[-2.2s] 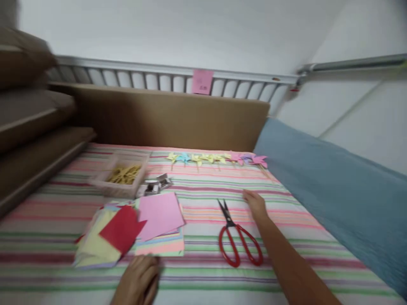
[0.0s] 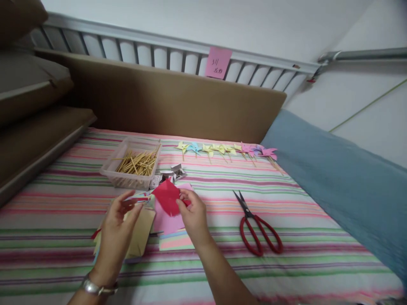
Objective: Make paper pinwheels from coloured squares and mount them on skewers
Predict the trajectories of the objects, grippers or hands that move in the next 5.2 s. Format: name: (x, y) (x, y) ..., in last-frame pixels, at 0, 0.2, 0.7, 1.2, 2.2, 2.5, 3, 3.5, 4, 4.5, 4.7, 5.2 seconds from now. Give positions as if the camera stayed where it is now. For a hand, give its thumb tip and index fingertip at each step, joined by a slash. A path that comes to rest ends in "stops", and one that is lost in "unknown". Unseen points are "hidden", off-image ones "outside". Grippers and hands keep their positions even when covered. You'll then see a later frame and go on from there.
red paper square: (169, 197) (164, 195) (150, 202) (152, 205) (150, 207) (151, 207) (151, 205) (152, 205) (152, 205) (151, 202) (149, 202) (166, 215)
left hand: (143, 204)/(138, 193) (153, 204)/(163, 206) (145, 208)/(145, 204) (152, 208)/(154, 206) (152, 210)/(152, 206) (155, 209)/(154, 206) (154, 208)/(156, 204) (154, 209)/(155, 205) (156, 209)/(155, 206) (147, 206)/(145, 201) (148, 208)/(146, 203) (159, 214)/(157, 208)
right hand: (179, 201)/(175, 192) (175, 206)/(166, 194) (156, 218)/(152, 211) (158, 220)/(152, 212) (158, 221)/(151, 215) (154, 224)/(152, 215) (156, 219)/(153, 215) (158, 220)/(154, 215) (161, 218)/(155, 214) (159, 222)/(153, 224) (158, 222)/(152, 223) (167, 210)/(172, 193)

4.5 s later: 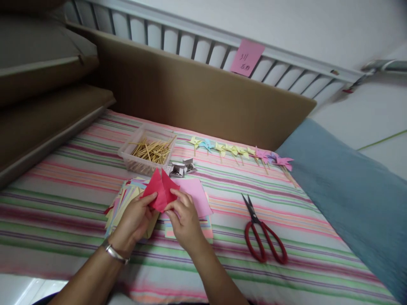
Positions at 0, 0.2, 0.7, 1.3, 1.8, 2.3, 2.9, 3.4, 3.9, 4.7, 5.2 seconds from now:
red paper square: (161, 190) (159, 190) (175, 205) (182, 207) (177, 208) (187, 202) (162, 212) (103, 181) (106, 205) (111, 228) (113, 232)
red-handled scissors: (259, 227) (259, 227) (259, 227) (259, 227) (259, 227) (259, 227) (259, 227) (255, 227) (230, 251) outside outside
left hand: (160, 193)/(158, 188) (162, 194)/(160, 190) (173, 202)/(170, 196) (177, 212)/(172, 208) (176, 205)/(176, 201) (162, 204)/(165, 197) (163, 213)/(164, 203) (110, 182)/(108, 175) (110, 202)/(110, 196) (113, 223)/(118, 215) (116, 227)/(122, 218)
right hand: (170, 210)/(165, 210) (169, 209)/(163, 210) (180, 200)/(185, 185) (188, 192)/(186, 192) (187, 194)/(187, 198) (202, 194)/(200, 198) (182, 211)/(178, 208) (256, 232)/(255, 225) unknown

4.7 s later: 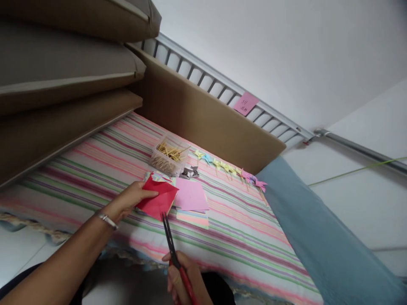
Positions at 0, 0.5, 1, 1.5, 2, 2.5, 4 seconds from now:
red paper square: (158, 197) (161, 200) (162, 201) (162, 203) (162, 212) (186, 219) (164, 204)
red-handled scissors: (176, 261) (175, 258) (175, 254) (175, 254) (214, 255) (207, 227) (179, 268)
left hand: (161, 194)/(161, 190) (165, 196)/(165, 193) (167, 197)/(167, 193) (167, 197)/(167, 194) (166, 208)/(167, 205) (176, 202)/(178, 198) (169, 201)/(168, 201)
right hand: (174, 264)/(165, 259) (168, 256)/(161, 259) (168, 253)/(163, 258) (164, 254)/(164, 259) (197, 255)/(198, 240) (198, 223)/(201, 213) (174, 275)/(169, 269)

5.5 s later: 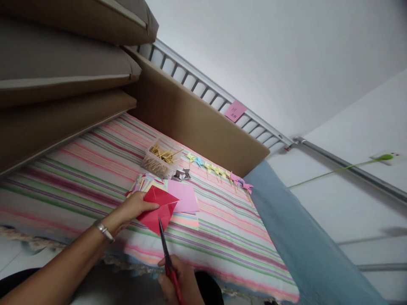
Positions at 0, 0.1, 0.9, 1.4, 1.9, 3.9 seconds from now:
red paper square: (158, 208) (157, 208) (169, 224) (165, 208) (159, 204) (156, 205)
red-handled scissors: (169, 267) (170, 268) (192, 223) (189, 224) (175, 265) (181, 270)
left hand: (162, 206)/(162, 202) (161, 205)/(162, 201) (168, 214)/(168, 214) (167, 206)/(169, 206) (162, 203)/(163, 202) (159, 204)/(160, 203)
right hand: (159, 278)/(159, 267) (163, 289)/(161, 269) (182, 224)/(185, 211) (177, 223)/(181, 214) (172, 273)/(165, 265) (172, 280)/(173, 266)

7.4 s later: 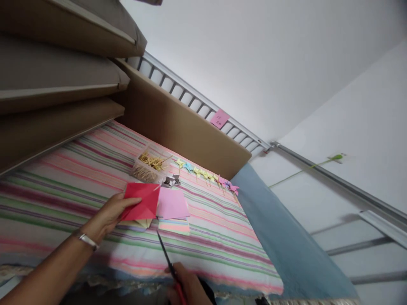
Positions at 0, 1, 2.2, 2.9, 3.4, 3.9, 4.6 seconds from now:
red paper square: (141, 202) (161, 187) (164, 188) (167, 192) (165, 190) (168, 192) (168, 193)
red-handled scissors: (173, 272) (193, 206) stops
left hand: (144, 200)/(144, 199) (161, 189)/(162, 184) (166, 191)/(165, 187) (169, 193)/(167, 189) (166, 194)/(166, 190) (170, 195)/(169, 194) (172, 195)/(169, 192)
right hand: (176, 286)/(170, 269) (181, 191)/(175, 190) (168, 201)/(164, 200) (173, 200)/(170, 198) (168, 200)/(166, 200) (171, 199)/(171, 200) (170, 199)/(171, 200)

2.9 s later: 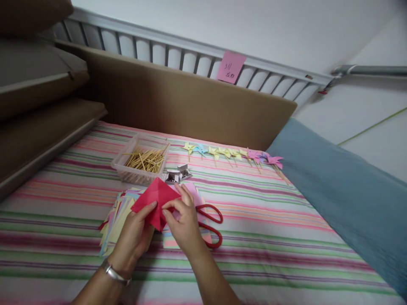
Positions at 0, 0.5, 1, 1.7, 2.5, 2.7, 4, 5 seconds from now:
red paper square: (156, 202) (153, 199) (159, 202) (159, 203) (169, 218) (171, 215) (154, 206) (158, 208)
left hand: (159, 203)/(157, 198) (157, 204)/(155, 199) (161, 206)/(160, 204) (163, 206)/(160, 202) (171, 217)/(174, 211) (173, 219)/(175, 209) (156, 203)/(156, 203) (162, 211)/(162, 210)
right hand: (167, 212)/(162, 210) (159, 215)/(156, 215) (165, 210)/(165, 212) (166, 210)/(166, 211) (170, 217)/(171, 198) (172, 214)/(175, 197) (172, 206)/(172, 191) (164, 215)/(162, 217)

